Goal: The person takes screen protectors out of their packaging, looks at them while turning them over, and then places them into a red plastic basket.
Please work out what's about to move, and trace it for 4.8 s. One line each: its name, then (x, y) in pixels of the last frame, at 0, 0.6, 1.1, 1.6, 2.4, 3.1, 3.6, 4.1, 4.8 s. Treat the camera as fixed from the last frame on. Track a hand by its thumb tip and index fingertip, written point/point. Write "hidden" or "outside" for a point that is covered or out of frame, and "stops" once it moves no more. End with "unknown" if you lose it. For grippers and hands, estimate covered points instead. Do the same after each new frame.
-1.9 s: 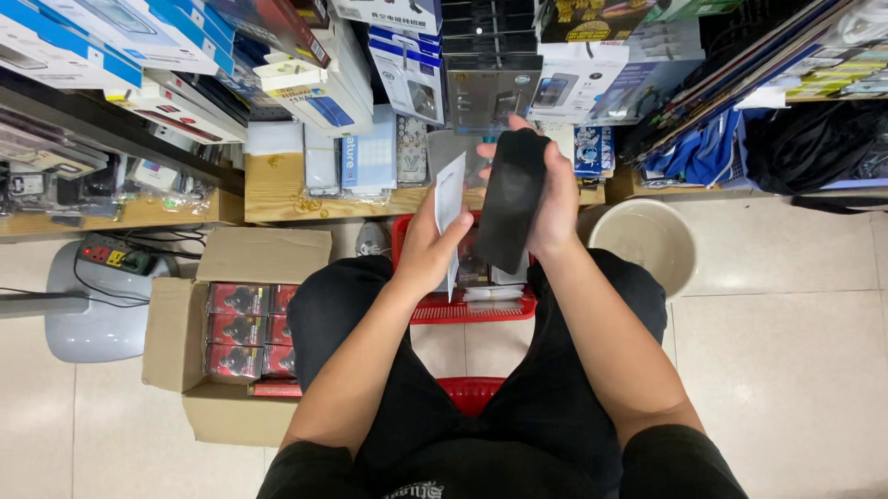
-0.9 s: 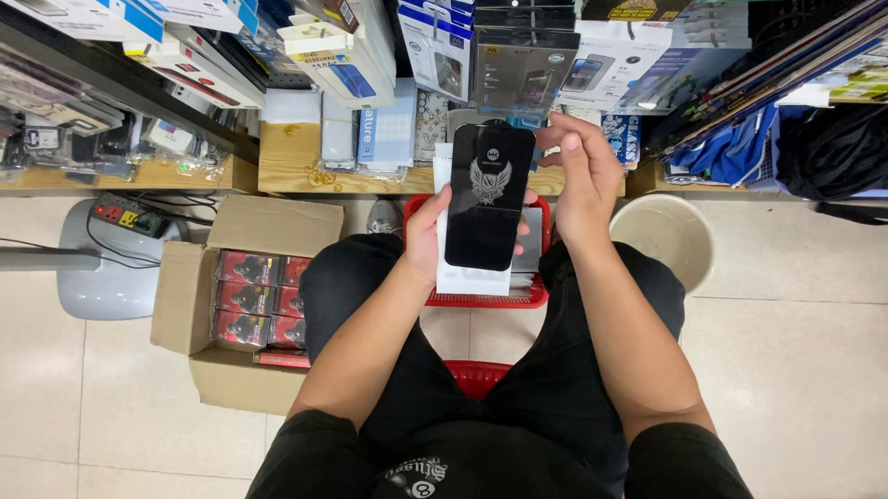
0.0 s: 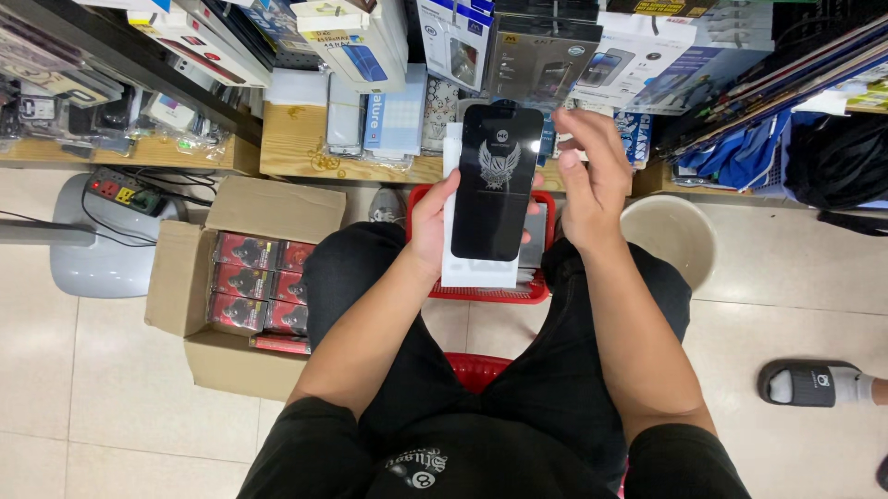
black glass screen protector: (495, 182) (481, 174) (453, 160) (474, 174) (462, 167) (491, 188) (508, 204) (497, 192) (577, 191)
white paper sleeve: (452, 219) (440, 211) (420, 210) (435, 198) (422, 207) (450, 219) (468, 223) (457, 215) (462, 178)
left hand: (461, 165)/(518, 165) (445, 168)/(483, 157) (414, 153)/(464, 134) (440, 163)/(484, 151) (418, 158)/(478, 141) (451, 159)/(508, 161) (486, 190)/(526, 176) (461, 163)/(527, 180) (457, 147)/(451, 123)
right hand: (571, 147)/(560, 110) (497, 230)/(484, 149) (465, 277)/(445, 211) (450, 282)/(431, 214) (460, 280)/(439, 223) (476, 245)/(462, 181) (509, 209)/(509, 132) (548, 176)/(560, 120) (655, 139)/(597, 92)

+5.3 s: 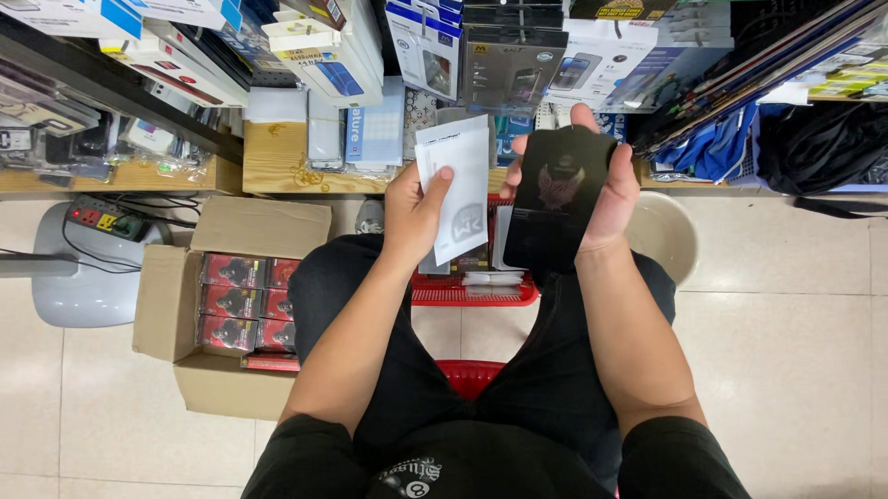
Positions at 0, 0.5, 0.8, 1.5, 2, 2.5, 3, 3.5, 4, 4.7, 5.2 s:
black glass screen protector: (558, 198) (504, 192) (503, 196) (554, 203) (554, 207) (554, 206) (555, 206) (594, 183) (594, 186) (563, 188) (541, 190)
white paper sleeve: (457, 189) (485, 205) (485, 236) (494, 236) (484, 207) (486, 211) (481, 214) (486, 214) (510, 252) (508, 266) (517, 252)
left hand: (451, 164)/(451, 187) (488, 189)/(493, 193) (504, 206)/(503, 189) (480, 195)/(504, 198) (464, 180)/(460, 163) (454, 171)/(456, 168) (456, 171)/(458, 172) (476, 195)/(471, 198) (504, 235)/(503, 232) (510, 232)/(510, 231) (504, 219)/(505, 211)
right hand: (630, 150)/(576, 106) (534, 134)/(542, 112) (520, 138)/(537, 127) (636, 122)/(544, 118) (627, 128)/(527, 138) (628, 122)/(527, 131) (624, 112)/(539, 131) (693, 107)/(606, 96) (675, 104)/(585, 114) (638, 112)/(553, 115) (616, 112)/(538, 113)

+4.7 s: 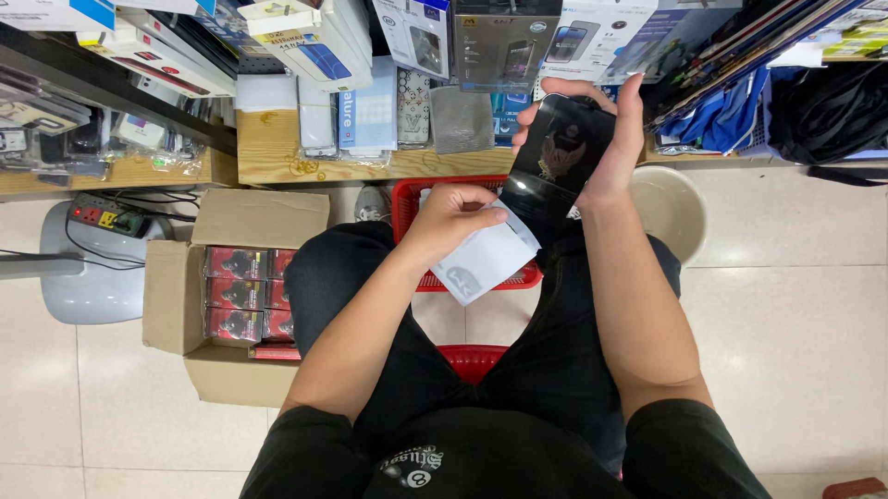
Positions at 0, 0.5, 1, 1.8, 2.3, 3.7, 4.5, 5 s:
black glass screen protector: (556, 166) (534, 169) (503, 158) hidden hidden hidden hidden hidden
white paper sleeve: (487, 254) (493, 238) (484, 231) (473, 199) (457, 184) (426, 223) stops
left hand: (505, 215)/(505, 213) (498, 200)/(499, 192) (466, 171)/(466, 168) (482, 179)/(471, 161) (424, 144)/(387, 116) (402, 141)/(392, 122) (423, 150)/(419, 132) (434, 154)/(431, 139)
right hand: (634, 80)/(543, 88) (611, 81)/(528, 87) (543, 109)/(481, 124) (479, 173)/(475, 141) (467, 175)/(472, 168) (458, 225)/(468, 215) (510, 229)/(517, 217) (513, 219)/(515, 221)

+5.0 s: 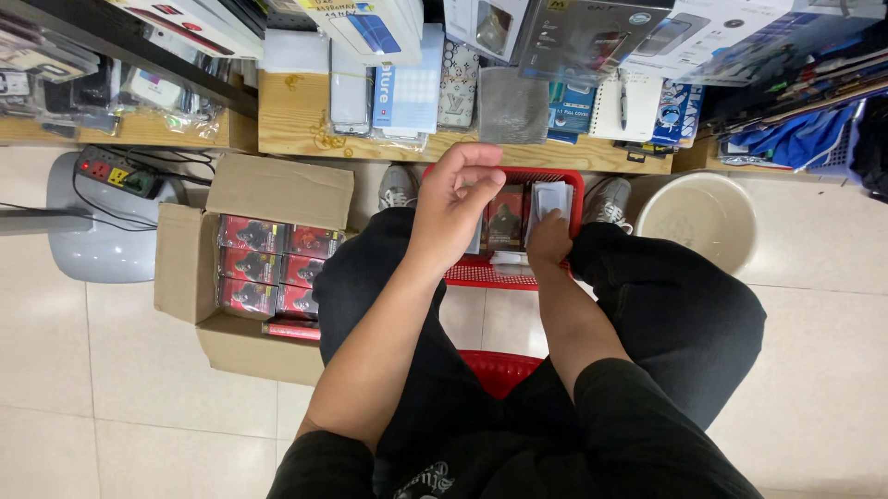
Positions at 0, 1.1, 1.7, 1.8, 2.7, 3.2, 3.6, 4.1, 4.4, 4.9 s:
white paper sleeve: (549, 212) (467, 204) (481, 205) (483, 204) (544, 263) (558, 289) (566, 311) (558, 300) (551, 290) (528, 279)
black glass screen protector: hidden hidden (474, 115) (477, 115) (582, 186) (598, 203) (631, 213) (710, 196) (623, 231) (571, 257)
left hand: (502, 175)/(498, 155) (429, 162)/(497, 137) (427, 166)/(524, 156) (438, 169)/(528, 154) (586, 274)/(594, 248) (593, 298)/(598, 272) (596, 325)/(612, 302) (552, 316)/(613, 291) (561, 263)/(604, 270) (551, 214)/(609, 259)
right hand: (550, 220)/(551, 222) (490, 259)/(506, 221) (489, 262)/(495, 241) (494, 255)/(496, 241) (604, 202)/(617, 201) (619, 192)/(613, 194) (718, 165)/(649, 126) outside/(819, 113) (765, 132)/(665, 139) (668, 157)/(577, 166)

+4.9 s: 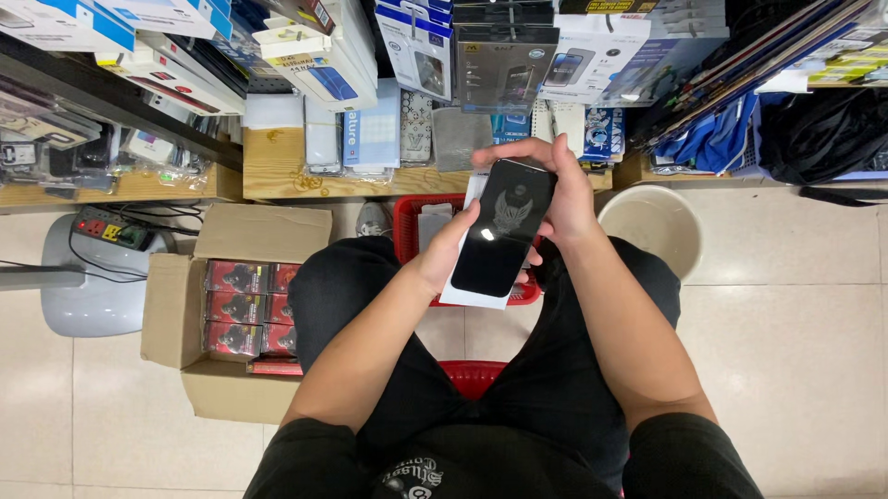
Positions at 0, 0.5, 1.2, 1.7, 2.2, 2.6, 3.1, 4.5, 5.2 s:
white paper sleeve: (468, 249) (433, 216) (414, 196) (426, 211) (426, 208) (400, 209) (398, 210) (388, 210) (424, 201)
black glass screen protector: (502, 227) (468, 202) (451, 193) (466, 203) (462, 199) (433, 182) (426, 177) (394, 164) (460, 199)
left hand: (479, 191)/(536, 229) (430, 169)/(508, 183) (408, 177)/(480, 168) (428, 178)/(499, 182) (428, 177)/(478, 170) (389, 161)/(458, 152) (382, 155)/(438, 137) (349, 144)/(412, 126) (409, 171)/(480, 168)
right hand: (560, 133)/(496, 152) (559, 129)/(562, 168) (556, 137)/(533, 165) (498, 212)/(507, 134) (481, 215)/(475, 140) (448, 264)/(427, 203) (463, 259)/(443, 188) (441, 276)/(418, 220) (451, 266)/(423, 217)

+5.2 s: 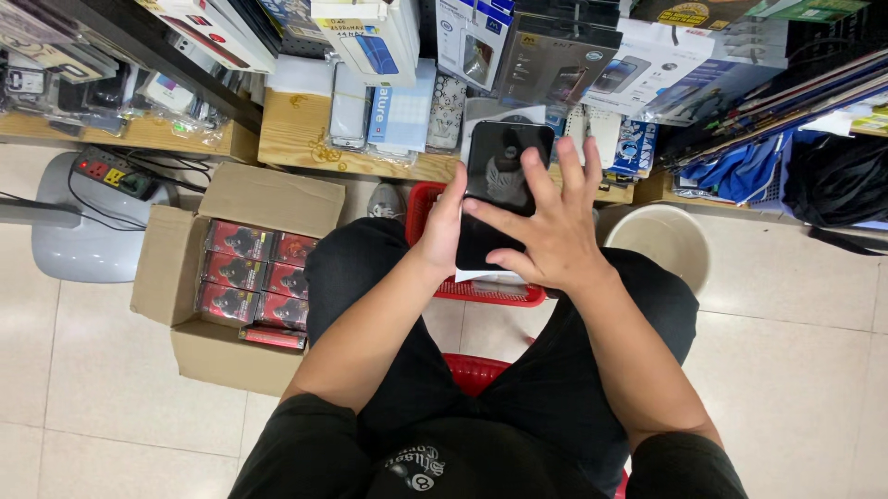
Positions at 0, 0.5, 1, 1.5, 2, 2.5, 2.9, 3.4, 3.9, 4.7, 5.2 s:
white paper sleeve: (465, 191) (469, 190) (488, 196) (479, 196) (464, 192) (440, 186) (422, 180) (428, 169) (441, 174) (445, 165) (486, 186)
black glass screen protector: (502, 194) (503, 196) (514, 213) (511, 207) (498, 198) (461, 159) (437, 140) (432, 142) (443, 145) (470, 155) (511, 185)
left hand: (456, 158)/(527, 166) (467, 162)/(535, 165) (477, 177)/(519, 179) (481, 184)/(528, 179) (469, 159)/(504, 160) (436, 130)/(467, 127) (402, 107)/(449, 97) (389, 109)/(439, 89) (396, 119)/(455, 107) (451, 133)/(459, 114) (501, 185)/(494, 117)
right hand: (484, 262)/(464, 208) (491, 256)/(488, 191) (502, 228)/(503, 159) (540, 207)/(560, 132) (539, 202)/(549, 129) (504, 248)/(492, 177) (486, 260)/(479, 191) (487, 256)/(477, 197) (473, 254)/(459, 206) (487, 278)/(466, 228) (522, 262)/(501, 200)

